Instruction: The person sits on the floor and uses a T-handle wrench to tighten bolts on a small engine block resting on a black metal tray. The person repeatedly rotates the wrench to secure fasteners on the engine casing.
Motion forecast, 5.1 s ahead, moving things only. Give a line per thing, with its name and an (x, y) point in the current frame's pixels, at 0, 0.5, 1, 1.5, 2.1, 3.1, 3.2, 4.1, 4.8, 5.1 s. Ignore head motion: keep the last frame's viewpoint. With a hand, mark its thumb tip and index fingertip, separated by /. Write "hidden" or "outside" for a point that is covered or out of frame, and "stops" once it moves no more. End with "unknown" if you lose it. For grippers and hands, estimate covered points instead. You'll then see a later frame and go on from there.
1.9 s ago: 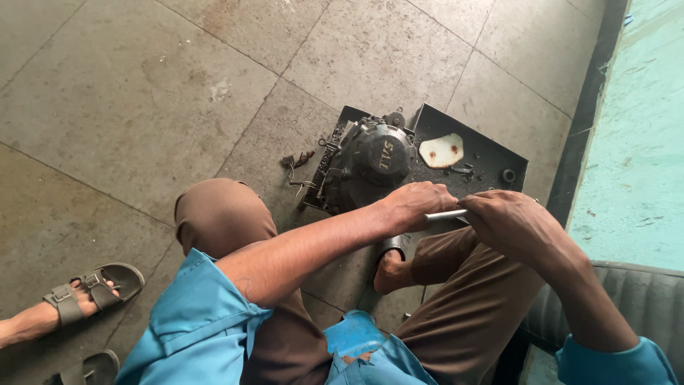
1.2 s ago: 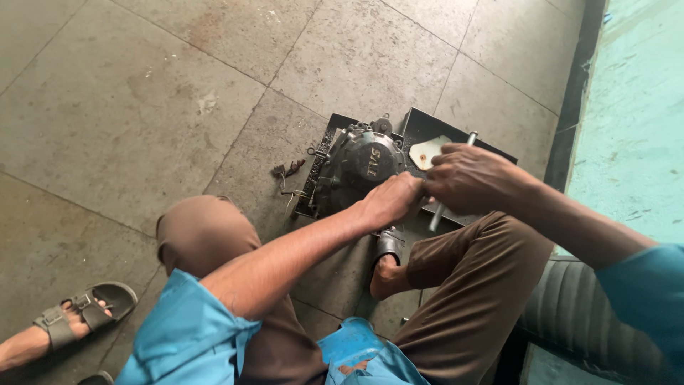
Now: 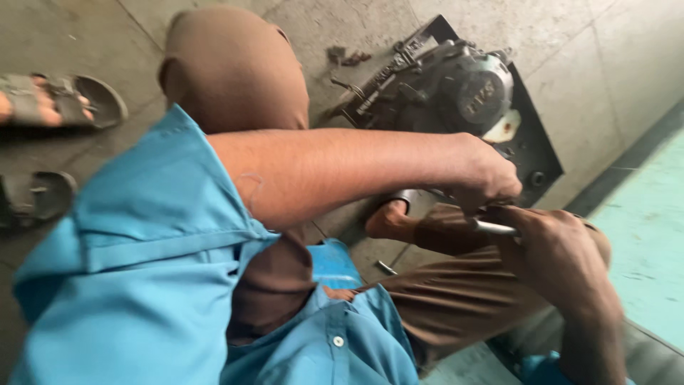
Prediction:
steel T-handle wrench: (502, 227) (494, 236) (517, 227) (469, 241) (526, 231) (536, 214) (533, 216) (530, 213) (539, 160) (532, 194)
left hand: (465, 217)/(475, 205) (458, 216)/(480, 199) (467, 214)/(477, 198) (451, 207)/(463, 192) (480, 163)/(487, 167) (482, 164)/(477, 171) (483, 166)/(477, 172) (473, 162)/(465, 165) (448, 165)/(444, 164) (439, 164)/(435, 164)
right hand: (501, 232)/(500, 226) (495, 239)/(478, 221) (516, 228)/(491, 211) (458, 220)/(463, 220) (534, 248)/(515, 215) (547, 227)/(520, 201) (540, 223)/(512, 199) (542, 223)/(510, 198) (539, 177)/(527, 174) (508, 181)/(527, 180)

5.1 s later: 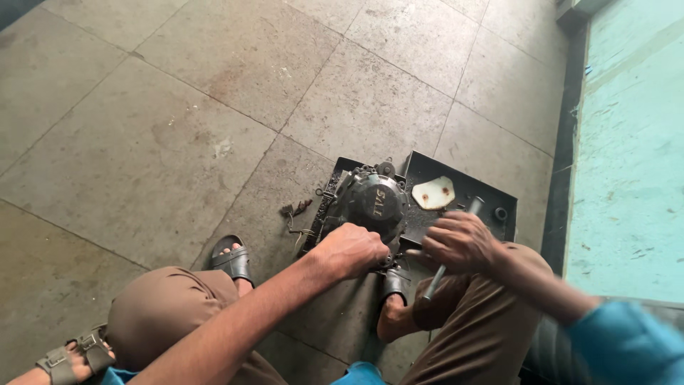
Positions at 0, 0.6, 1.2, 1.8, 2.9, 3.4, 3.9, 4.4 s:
steel T-handle wrench: (444, 252) (456, 258) (456, 253) (465, 270) (469, 265) (486, 264) (456, 296) (462, 286)
left hand: (370, 260)/(368, 261) (520, 342)/(516, 337) (515, 354)/(521, 349) (455, 313)/(468, 306) (360, 315)/(364, 309) (380, 303)/(369, 263) (420, 336)/(405, 268) (419, 343)/(406, 267)
right hand: (421, 251)/(433, 245) (425, 236)/(443, 239) (426, 219)/(445, 235) (430, 236)/(449, 254) (471, 270)/(462, 259) (497, 274)/(498, 273) (466, 311)/(429, 280) (473, 300)/(435, 277)

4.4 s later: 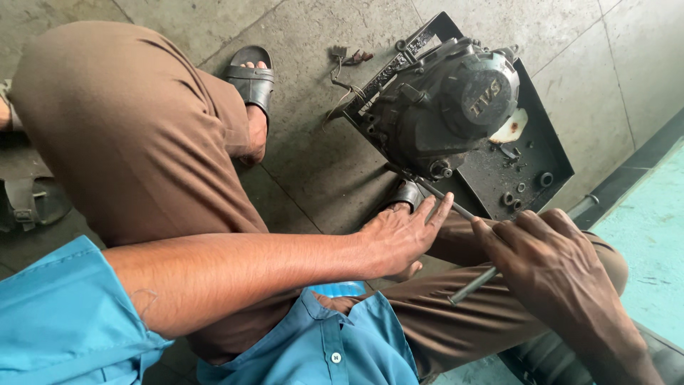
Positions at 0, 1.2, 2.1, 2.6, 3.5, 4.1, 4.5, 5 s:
steel T-handle wrench: (500, 242) (470, 230) (456, 216) (458, 208) (470, 157) (452, 79) (469, 76) (478, 77)
left hand: (410, 268)/(445, 190) (454, 215)/(445, 204) (436, 196)/(435, 183) (435, 193)/(431, 186) (440, 152)/(443, 137) (435, 72)/(406, 83) (443, 71)/(429, 79) (443, 82)/(428, 82)
right hand: (504, 262)/(477, 218) (471, 235)/(458, 219) (446, 224)/(429, 194) (453, 214)/(436, 190) (466, 152)/(454, 148) (450, 82)/(460, 90) (465, 87)/(476, 87) (462, 88)/(470, 86)

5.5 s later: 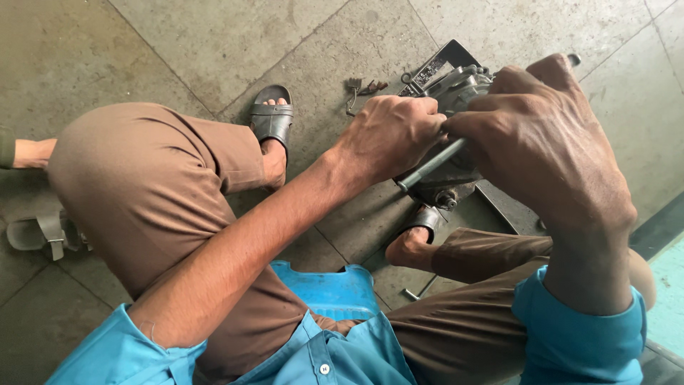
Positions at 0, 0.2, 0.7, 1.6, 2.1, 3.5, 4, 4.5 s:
steel T-handle wrench: (470, 128) (471, 123) (473, 99) (507, 129) (484, 123) (496, 80) (530, 55) (533, 55)
left hand: (442, 129)/(425, 128) (449, 126)/(429, 127) (431, 121)/(429, 116) (442, 115)/(453, 103) (454, 135)/(433, 119) (451, 108)/(447, 102) (464, 79)/(472, 75) (484, 73)/(497, 67)
right hand: (457, 136)/(458, 135) (461, 130)/(454, 127) (440, 107)/(436, 96) (488, 141)/(478, 125) (472, 133)/(470, 137) (454, 65)/(494, 96) (510, 60)/(528, 54) (519, 59)/(537, 45)

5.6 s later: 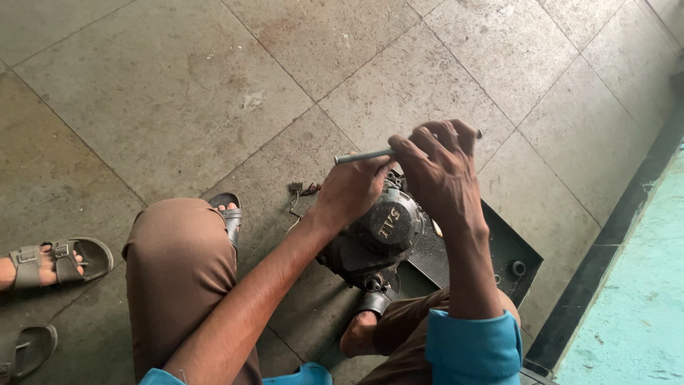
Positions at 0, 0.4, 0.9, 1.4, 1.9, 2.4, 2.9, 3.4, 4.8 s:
steel T-handle wrench: (404, 151) (406, 157) (399, 153) (413, 175) (411, 173) (401, 169) (396, 175) (437, 182) (430, 197)
left hand: (390, 166)/(394, 157) (385, 171)/(394, 165) (380, 171)/(383, 173) (389, 188)/(383, 188) (393, 181)/(385, 172) (378, 182)/(371, 178) (376, 183)/(369, 188) (416, 192)/(418, 185) (408, 199)/(420, 183)
right hand: (396, 153)/(390, 141) (387, 155)/(394, 136) (384, 141)/(392, 147) (377, 161)/(414, 180) (388, 171)/(433, 184) (379, 164)/(425, 185) (380, 176)/(417, 188) (431, 177)/(457, 175) (417, 196)/(460, 193)

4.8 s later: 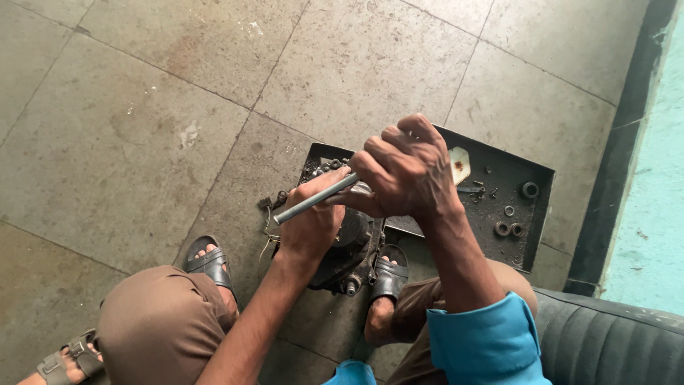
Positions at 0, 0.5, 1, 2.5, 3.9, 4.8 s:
steel T-handle wrench: (353, 181) (356, 151) (363, 147) (369, 167) (365, 177) (368, 185)
left hand: (342, 186)/(345, 165) (331, 159)/(340, 177) (348, 158)/(348, 152) (361, 184)/(363, 177) (358, 189)/(361, 188) (356, 179)/(355, 187)
right hand: (324, 195)/(371, 170) (316, 148)/(374, 172) (338, 155)/(368, 164) (353, 169)/(366, 157) (331, 185)/(370, 180) (353, 187)/(359, 186)

